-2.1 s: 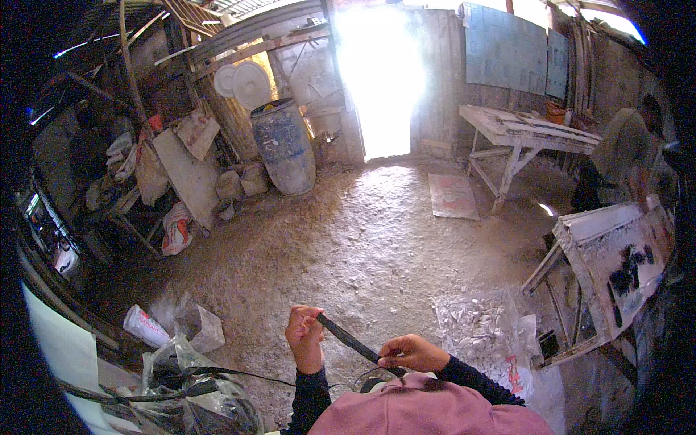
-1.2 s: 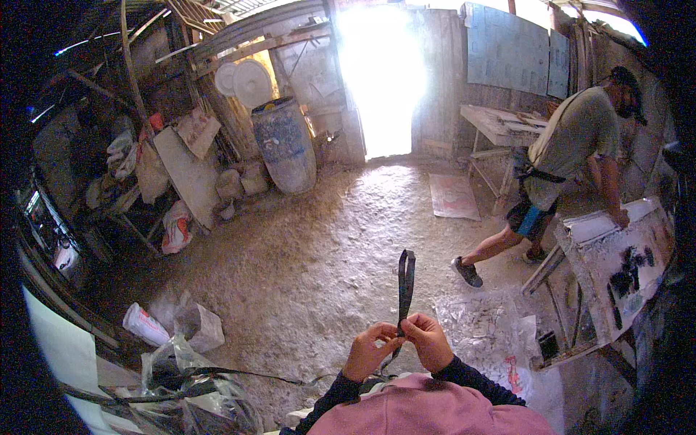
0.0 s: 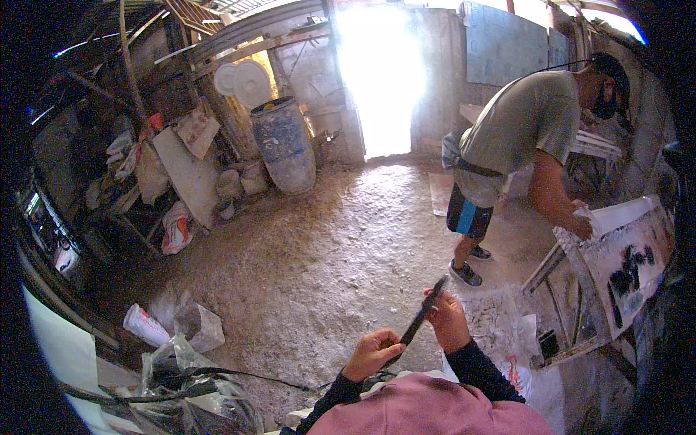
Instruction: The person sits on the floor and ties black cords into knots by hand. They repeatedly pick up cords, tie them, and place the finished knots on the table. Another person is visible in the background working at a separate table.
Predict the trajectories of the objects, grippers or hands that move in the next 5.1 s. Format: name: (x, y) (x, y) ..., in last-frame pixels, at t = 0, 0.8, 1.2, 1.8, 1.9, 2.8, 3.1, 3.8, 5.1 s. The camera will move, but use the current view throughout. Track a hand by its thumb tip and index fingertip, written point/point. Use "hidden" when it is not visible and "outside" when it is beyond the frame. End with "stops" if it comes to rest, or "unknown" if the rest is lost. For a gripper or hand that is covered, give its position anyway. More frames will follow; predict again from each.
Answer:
long flat black cord: (420, 318) (417, 318) (421, 317) (418, 319) (416, 319) (397, 324) (380, 320) (386, 333) (328, 330)
left hand: (403, 346)/(399, 347) (402, 347)/(396, 349) (401, 349)/(396, 350) (404, 348)/(398, 350) (403, 348)/(396, 349) (358, 321)/(356, 318) (345, 318)/(343, 314) (382, 329)/(380, 322) (252, 312)/(257, 313)
right hand: (436, 295)/(430, 295) (442, 295)/(443, 274) (445, 281)/(435, 281) (448, 272)/(440, 275) (444, 273)/(437, 277) (433, 337)/(428, 332) (402, 340)/(397, 330) (390, 326)/(391, 325) (381, 345)/(381, 351)

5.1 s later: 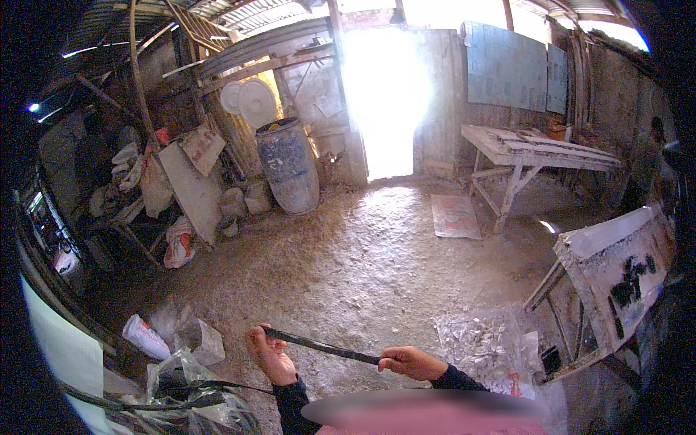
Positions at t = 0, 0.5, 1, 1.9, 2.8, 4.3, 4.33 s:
long flat black cord: (329, 349) (323, 352) (326, 353) (326, 354) (386, 339) (392, 360) (393, 356)
left hand: (256, 329)/(261, 331) (239, 333)/(239, 332) (240, 338)/(243, 333) (241, 335)/(249, 334) (322, 328)/(311, 310) (392, 365)/(399, 340) (393, 363)/(399, 339)
right hand: (381, 364)/(381, 369) (389, 365)/(389, 366) (404, 364)/(399, 365) (406, 366)/(401, 369) (415, 349)/(417, 354) (400, 357)/(397, 363) (401, 355)/(397, 361)

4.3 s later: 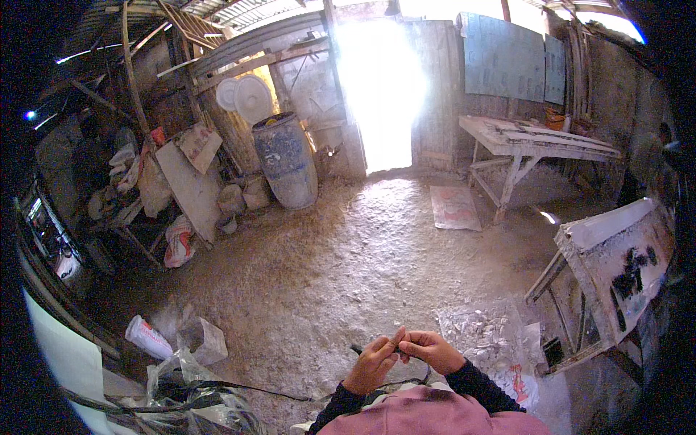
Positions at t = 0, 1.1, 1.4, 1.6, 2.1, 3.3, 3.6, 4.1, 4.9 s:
long flat black cord: (394, 350) (390, 344) (391, 347) (393, 349) (376, 352) (326, 359) (321, 360) (319, 362) (331, 356)
left hand: (394, 357)/(400, 332) (392, 349)/(395, 325) (398, 350)/(398, 328) (394, 351)/(404, 335) (349, 336)/(370, 342) (243, 332)/(249, 332) (230, 335)/(235, 334) (228, 335)/(231, 333) (257, 335)/(259, 336)
right hand: (402, 349)/(398, 355) (397, 347)/(396, 346) (395, 348)/(396, 346) (391, 350)/(390, 337) (377, 369)/(375, 351) (371, 376)/(381, 377) (374, 374)/(377, 377) (377, 375)/(378, 378) (383, 368)/(390, 372)

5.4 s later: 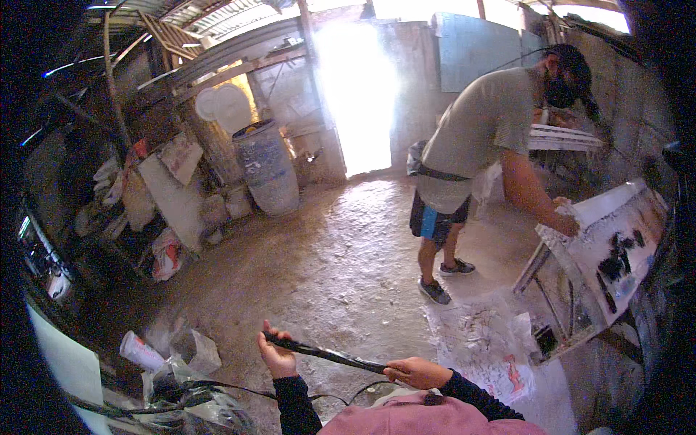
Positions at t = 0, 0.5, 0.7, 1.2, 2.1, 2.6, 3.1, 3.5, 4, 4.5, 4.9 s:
long flat black cord: (332, 356) (398, 376) (455, 424) outside outside (445, 433) (454, 422) (463, 402) (424, 369) (387, 363) (404, 361)
left hand: (260, 332)/(267, 328) (433, 406)/(454, 376) (443, 429)/(472, 406) outside/(459, 428) outside outside (439, 428)/(448, 428) (439, 402)/(450, 396) (415, 376)/(423, 363) (380, 375)/(389, 368) (402, 371)/(406, 362)
right hand: (386, 373)/(392, 377) (445, 411)/(440, 413) (449, 432)/(445, 424) outside outside/(445, 433) outside (461, 428)/(460, 428) (472, 407)/(467, 406) (431, 372)/(438, 370) (390, 367)/(397, 361) (403, 366)/(411, 360)

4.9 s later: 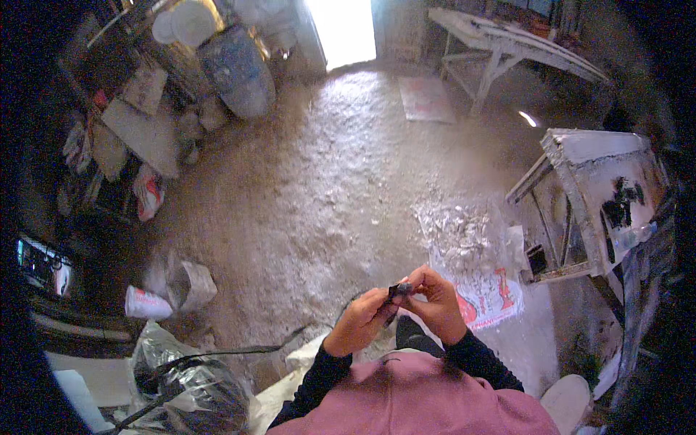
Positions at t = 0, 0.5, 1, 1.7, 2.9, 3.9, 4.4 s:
long flat black cord: (398, 291) (369, 281) (344, 281) (334, 277) (280, 294) (286, 287) (370, 258)
left hand: (396, 304)/(401, 293) (370, 289)/(380, 285) (347, 282)/(358, 277) (327, 274)/(338, 263) (208, 285)/(199, 271) (221, 275)/(215, 261) (362, 281)/(371, 250)
right hand: (397, 298)/(406, 290) (376, 278)/(382, 265) (350, 272)/(352, 265) (339, 305)/(333, 249) (351, 308)/(351, 296) (356, 300)/(359, 293) (362, 282)/(362, 288)

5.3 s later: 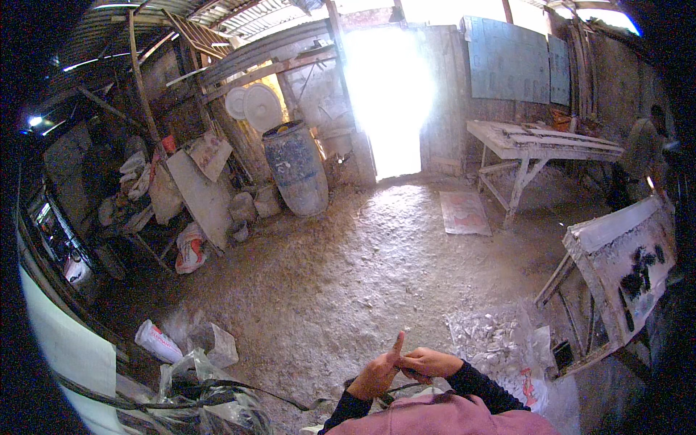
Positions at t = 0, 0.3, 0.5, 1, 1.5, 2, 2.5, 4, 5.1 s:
long flat black cord: (403, 368) (393, 351) (391, 351) (389, 355) (392, 354) (394, 355) (394, 352) (392, 363) (376, 364)
left hand: (395, 366)/(398, 335) (385, 358)/(386, 331) (389, 356)/(391, 333) (391, 357)/(397, 337) (391, 356)/(399, 337) (391, 357)/(402, 342) (388, 358)/(395, 361) (400, 366)/(401, 364) (374, 358)/(389, 359)
right hand: (397, 359)/(406, 375) (406, 351)/(406, 362) (405, 355)/(398, 357) (399, 357)/(396, 355) (398, 359)/(398, 353) (401, 354)/(402, 357) (406, 348)/(404, 350) (399, 362)/(391, 351) (374, 383)/(377, 339)

